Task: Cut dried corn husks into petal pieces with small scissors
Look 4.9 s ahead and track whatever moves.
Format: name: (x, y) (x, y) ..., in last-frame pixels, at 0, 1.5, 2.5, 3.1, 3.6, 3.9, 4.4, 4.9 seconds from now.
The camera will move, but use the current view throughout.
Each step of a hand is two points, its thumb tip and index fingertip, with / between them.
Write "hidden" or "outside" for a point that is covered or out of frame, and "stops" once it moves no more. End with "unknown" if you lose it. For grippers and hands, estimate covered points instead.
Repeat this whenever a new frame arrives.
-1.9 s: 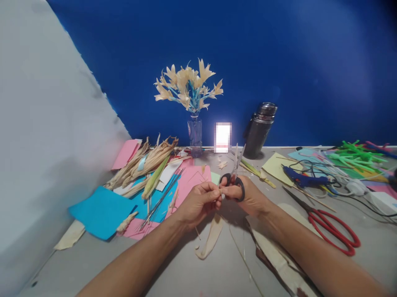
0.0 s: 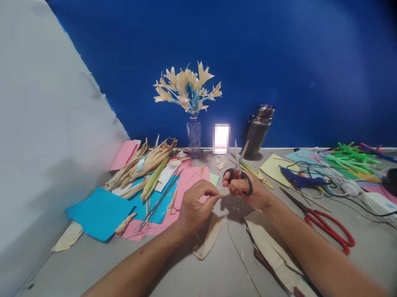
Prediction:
small black-handled scissors: (238, 170) (230, 177) (233, 176) (232, 172) (218, 190) (217, 192) (217, 196) (218, 202)
small corn husk petal piece: (222, 195) (219, 194) (221, 192) (222, 190) (221, 197) (219, 195) (218, 196) (217, 203)
left hand: (220, 197)/(219, 198) (226, 197)/(214, 199) (219, 187)/(219, 196) (221, 192)/(217, 196) (218, 196)/(218, 201) (217, 197)/(217, 200) (218, 198)/(217, 202) (214, 204)/(214, 206)
right hand: (230, 184)/(226, 181) (221, 193)/(223, 190) (225, 189)/(226, 186) (225, 183)/(225, 187) (218, 206)/(215, 207) (217, 208)/(222, 215) (215, 213)/(219, 212) (216, 215)/(216, 216)

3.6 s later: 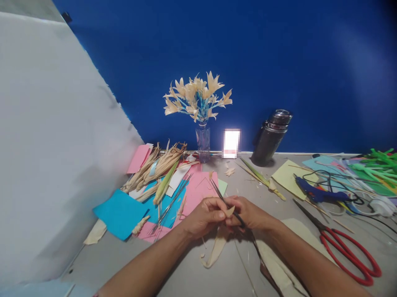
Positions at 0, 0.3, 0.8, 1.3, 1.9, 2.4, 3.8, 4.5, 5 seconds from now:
small black-handled scissors: (226, 203) (225, 204) (226, 208) (226, 214) (221, 214) (217, 210) (252, 178) (229, 199) (225, 199)
small corn husk petal piece: (229, 212) (227, 209) (225, 210) (224, 217) (225, 230) (222, 228) hidden hidden hidden
left hand: (225, 214)/(225, 216) (224, 214)/(224, 216) (226, 216)/(224, 218) (221, 223)/(221, 223) (222, 235)/(223, 232) (218, 234)/(219, 231) (243, 173)/(241, 170) (242, 223)/(237, 194) (240, 221)/(235, 192)
right hand: (226, 222)/(222, 219) (224, 222)/(229, 228) (223, 227)/(226, 224) (223, 227)/(223, 228) (221, 228)/(216, 229) (224, 229)/(219, 233) (241, 184)/(244, 188) (225, 214)/(225, 213) (231, 210)/(223, 210)

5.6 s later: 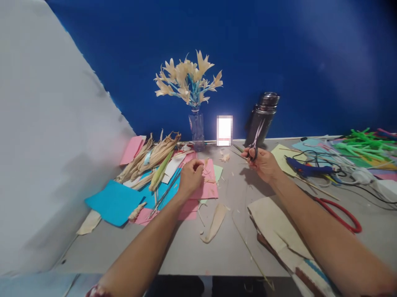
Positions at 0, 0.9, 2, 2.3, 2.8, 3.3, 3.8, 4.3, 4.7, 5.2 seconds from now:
small black-handled scissors: (254, 147) (232, 167) (231, 176) (233, 181) (227, 181) stops
small corn husk petal piece: hidden hidden (207, 174) (212, 180) (215, 175) (223, 175) (223, 177) (221, 175) (221, 176) (221, 182)
left hand: (200, 167)/(204, 167) (199, 173)/(200, 175) (210, 166)/(207, 167) (216, 171)/(210, 169) (220, 173)/(215, 172) (226, 177)/(222, 181) (222, 178)/(219, 182) (220, 176)/(218, 178) (217, 177)/(219, 174) (217, 184)/(220, 189)
right hand: (248, 149)/(246, 153) (236, 174)/(238, 176) (241, 180)/(241, 179) (243, 184)/(243, 184) (227, 174)/(227, 177) (226, 174)/(225, 178) (228, 178)/(227, 181) (228, 176)/(224, 178) (231, 174)/(226, 178) (223, 181)/(225, 187)

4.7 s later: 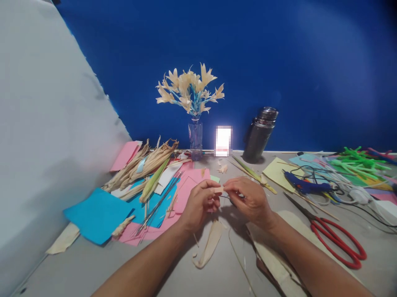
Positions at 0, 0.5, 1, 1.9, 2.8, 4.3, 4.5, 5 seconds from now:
small corn husk petal piece: (219, 190) (219, 196) (220, 197) (220, 194) (218, 194) hidden hidden (220, 198)
long dried corn husk strip: (213, 243) (213, 243) (213, 243) (213, 243) (213, 243) (225, 236) (226, 234) (210, 239)
left hand: (215, 190)/(218, 187) (214, 198)/(217, 204) (216, 200)/(217, 204) (216, 193)/(216, 194) (210, 196)/(212, 199) (225, 256)/(217, 241) (217, 241)/(218, 242) (222, 203)/(219, 207)
right hand: (230, 189)/(224, 193) (221, 195)/(223, 202) (223, 200)/(225, 209) (226, 195)/(228, 207) (224, 197)/(229, 208) (235, 192)/(225, 192) (234, 194)/(225, 196) (222, 197)/(224, 204)

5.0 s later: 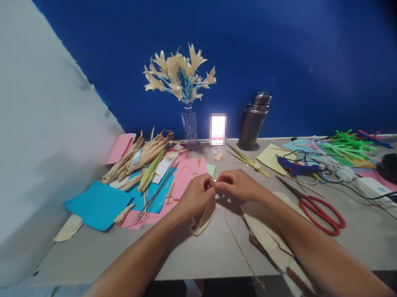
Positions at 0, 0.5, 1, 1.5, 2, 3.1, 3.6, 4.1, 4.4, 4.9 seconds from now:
small black-handled scissors: (215, 181) (215, 181) hidden hidden hidden hidden hidden (226, 183) stops
small corn husk petal piece: (215, 183) (214, 183) (213, 183) (213, 181) (215, 179) (216, 183) (216, 180) (217, 172) (213, 172) (204, 165)
left hand: (216, 187)/(214, 191) (205, 184)/(204, 193) (210, 185)/(210, 194) (208, 184)/(208, 193) (214, 181)/(214, 190) (213, 186)/(211, 196) (214, 179)/(218, 188) (215, 174)/(211, 180) (211, 171)/(206, 176) (202, 166)/(198, 170)
right hand: (216, 182)/(218, 189) (215, 181)/(221, 188) (215, 181)/(221, 190) (216, 179)/(221, 188) (218, 178)/(221, 185) (221, 182)/(222, 188) (218, 179)/(219, 182) (232, 183)/(233, 181) (232, 191)/(233, 186) (236, 184)/(236, 183)

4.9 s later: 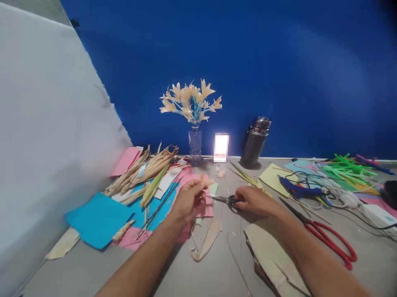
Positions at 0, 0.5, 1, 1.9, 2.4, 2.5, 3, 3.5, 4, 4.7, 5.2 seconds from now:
small black-handled scissors: (227, 200) (227, 191) (217, 203) (216, 206) (217, 204) (219, 195) (235, 186) (213, 202) stops
small corn husk petal piece: (209, 182) (206, 186) (203, 187) (200, 191) (198, 186) (201, 184) (222, 200) (204, 182) (205, 184) (203, 181) (202, 181)
left hand: (208, 184)/(203, 187) (205, 183)/(198, 187) (200, 184)/(195, 188) (200, 186)/(194, 190) (198, 184)/(193, 188) (200, 183)/(195, 188) (224, 204)/(217, 205) (209, 187)/(205, 193) stops
right hand: (239, 204)/(240, 203) (228, 203)/(226, 205) (218, 219)/(220, 218) (217, 223)/(223, 227) (214, 218)/(222, 225) (214, 209)/(217, 214) (222, 193)/(226, 192) (209, 208)/(212, 222) (206, 211)/(214, 222) (206, 212)/(216, 223) (205, 212)/(217, 226)

